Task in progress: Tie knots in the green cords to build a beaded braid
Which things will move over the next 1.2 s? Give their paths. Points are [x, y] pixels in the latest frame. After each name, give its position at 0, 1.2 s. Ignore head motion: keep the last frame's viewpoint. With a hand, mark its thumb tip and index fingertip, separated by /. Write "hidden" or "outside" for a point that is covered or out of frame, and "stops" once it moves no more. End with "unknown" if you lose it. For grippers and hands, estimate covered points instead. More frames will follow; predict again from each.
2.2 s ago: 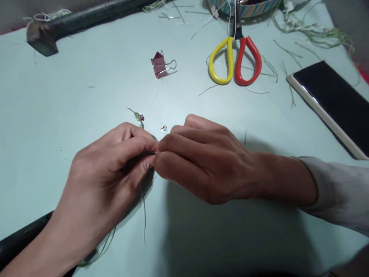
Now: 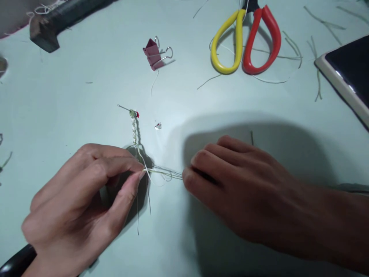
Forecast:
right hand: [202, 175]/[204, 200] [207, 172]/[215, 205]

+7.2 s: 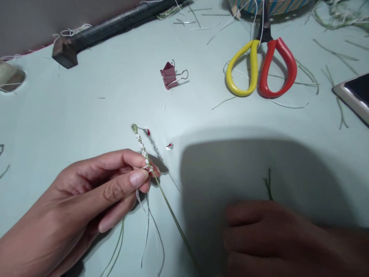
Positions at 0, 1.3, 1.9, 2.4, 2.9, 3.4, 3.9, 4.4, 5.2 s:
green and white beaded braid with loose cords: [145, 154] [144, 153] [140, 156] [140, 155] [134, 159] [135, 157] [135, 157] [140, 158] [140, 154]
left hand: [160, 168]/[171, 191] [143, 175]/[148, 182] [139, 169]/[149, 174] [150, 180]/[147, 189] [149, 180]/[148, 182] [154, 190]/[155, 170] [153, 185]/[149, 186] [156, 185]/[147, 188] [146, 166]/[151, 157]
right hand: outside [139, 205]/[159, 207] [137, 197]/[155, 197] [148, 225]/[164, 230] [156, 200]/[150, 216] [155, 216]/[164, 220] [153, 149]/[165, 161] [179, 111]/[195, 121] [162, 176]/[159, 174]

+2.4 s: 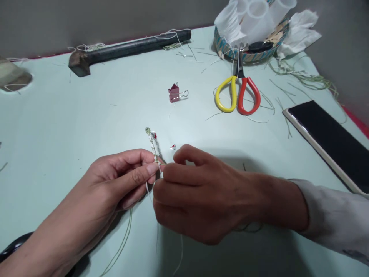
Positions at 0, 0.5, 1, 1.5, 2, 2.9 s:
left hand: [162, 170]/[156, 180] [164, 168]/[159, 173] [166, 177]/[165, 164] [165, 174]/[158, 178] [166, 174]/[157, 179] [156, 162]/[157, 156]
right hand: [162, 202]/[172, 210] [174, 177]/[170, 188] [171, 191]/[180, 190] [173, 142]/[183, 148] [187, 119]/[199, 126] [171, 168]/[168, 167]

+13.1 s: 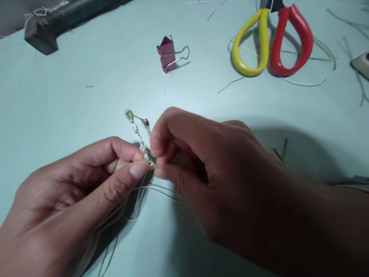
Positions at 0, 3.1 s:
left hand: [143, 161]/[138, 163] [136, 176]/[128, 179]
right hand: [166, 167]/[166, 168] [137, 182]/[179, 223]

